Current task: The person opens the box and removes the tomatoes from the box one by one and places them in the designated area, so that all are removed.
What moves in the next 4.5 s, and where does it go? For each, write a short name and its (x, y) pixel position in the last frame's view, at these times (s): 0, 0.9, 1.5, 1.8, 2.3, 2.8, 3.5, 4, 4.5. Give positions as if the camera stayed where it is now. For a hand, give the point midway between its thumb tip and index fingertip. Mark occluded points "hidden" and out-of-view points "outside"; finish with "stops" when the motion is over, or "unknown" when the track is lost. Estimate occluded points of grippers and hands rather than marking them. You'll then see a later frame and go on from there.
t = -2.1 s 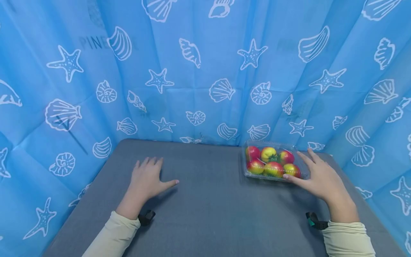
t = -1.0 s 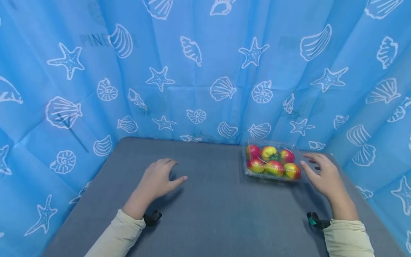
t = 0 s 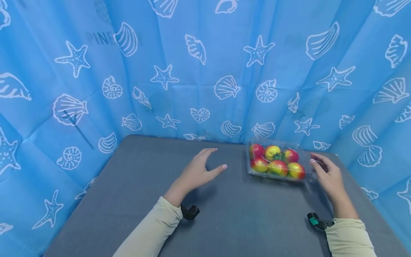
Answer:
clear plastic clamshell box: (277, 161) (277, 161) (277, 161) (276, 161) (276, 161) (270, 161) (255, 163) (244, 165) (234, 167)
red and yellow tomato: (292, 156) (292, 156) (291, 156) (291, 156) (291, 156) (285, 156) (271, 157) (260, 160) (250, 162)
left hand: (226, 157) (256, 158) (267, 160) (267, 159) (263, 159) (258, 159) (243, 161) (230, 164) (219, 168)
right hand: (315, 156) (312, 156) (309, 158) (308, 159) (307, 160) (300, 160) (285, 162) (272, 165) (263, 168)

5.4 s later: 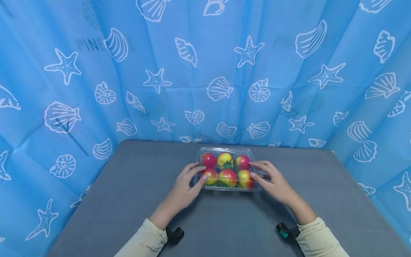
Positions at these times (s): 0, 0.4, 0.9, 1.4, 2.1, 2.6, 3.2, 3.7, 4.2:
left hand: (210, 172) (210, 173) (210, 173) (207, 175) (196, 164) (193, 166) (195, 171) stops
right hand: (254, 170) (254, 170) (254, 171) (252, 173) (258, 165) (261, 164) (259, 167) stops

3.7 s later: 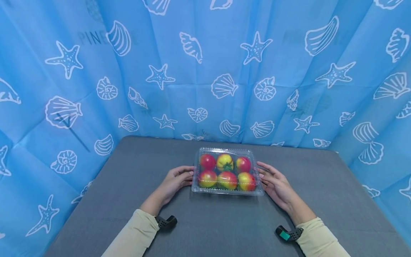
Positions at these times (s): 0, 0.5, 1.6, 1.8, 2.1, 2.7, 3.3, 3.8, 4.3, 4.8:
right hand: (263, 167) (263, 168) (262, 168) (262, 169) (262, 169) (262, 171) (262, 173) stops

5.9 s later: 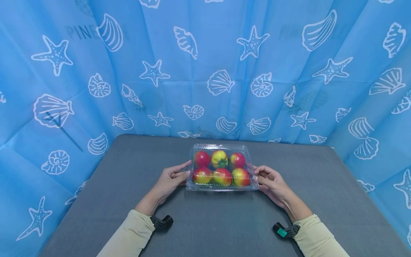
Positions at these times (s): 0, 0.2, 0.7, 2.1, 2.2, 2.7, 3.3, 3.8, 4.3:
clear plastic clamshell box: (221, 168) (221, 168) (221, 168) (225, 171) (225, 171) (225, 173) (225, 175) (224, 179) (223, 186)
red and yellow tomato: (238, 161) (238, 161) (238, 161) (240, 163) (241, 163) (241, 166) (242, 167) (241, 172) (241, 179)
left hand: (194, 168) (194, 168) (195, 168) (200, 173) (199, 173) (198, 173) (197, 174) (196, 176) (194, 182)

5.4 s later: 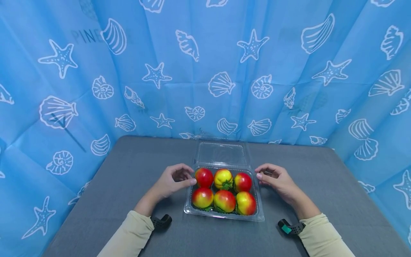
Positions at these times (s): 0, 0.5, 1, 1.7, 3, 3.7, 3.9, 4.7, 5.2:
red and yellow tomato: (243, 183) (243, 183) (243, 183) (243, 183) (243, 182) (243, 182) (243, 181) (247, 176) (248, 174)
left hand: (198, 177) (207, 176) (212, 184) (208, 185) unknown
right hand: (261, 174) (259, 173) (255, 178) (252, 184) (245, 179) (246, 179) (247, 178) (254, 172) (257, 170)

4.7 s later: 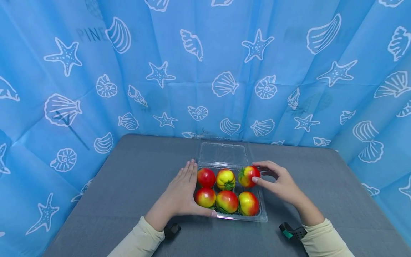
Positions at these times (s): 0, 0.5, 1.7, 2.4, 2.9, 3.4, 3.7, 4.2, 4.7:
red and yellow tomato: (249, 176) (251, 174) (254, 171) (269, 161) (283, 159) (304, 160) (314, 162) (326, 168) (327, 171)
right hand: (257, 173) (260, 171) (265, 170) (279, 161) (294, 160) (314, 160) (324, 161) (335, 168) (339, 171)

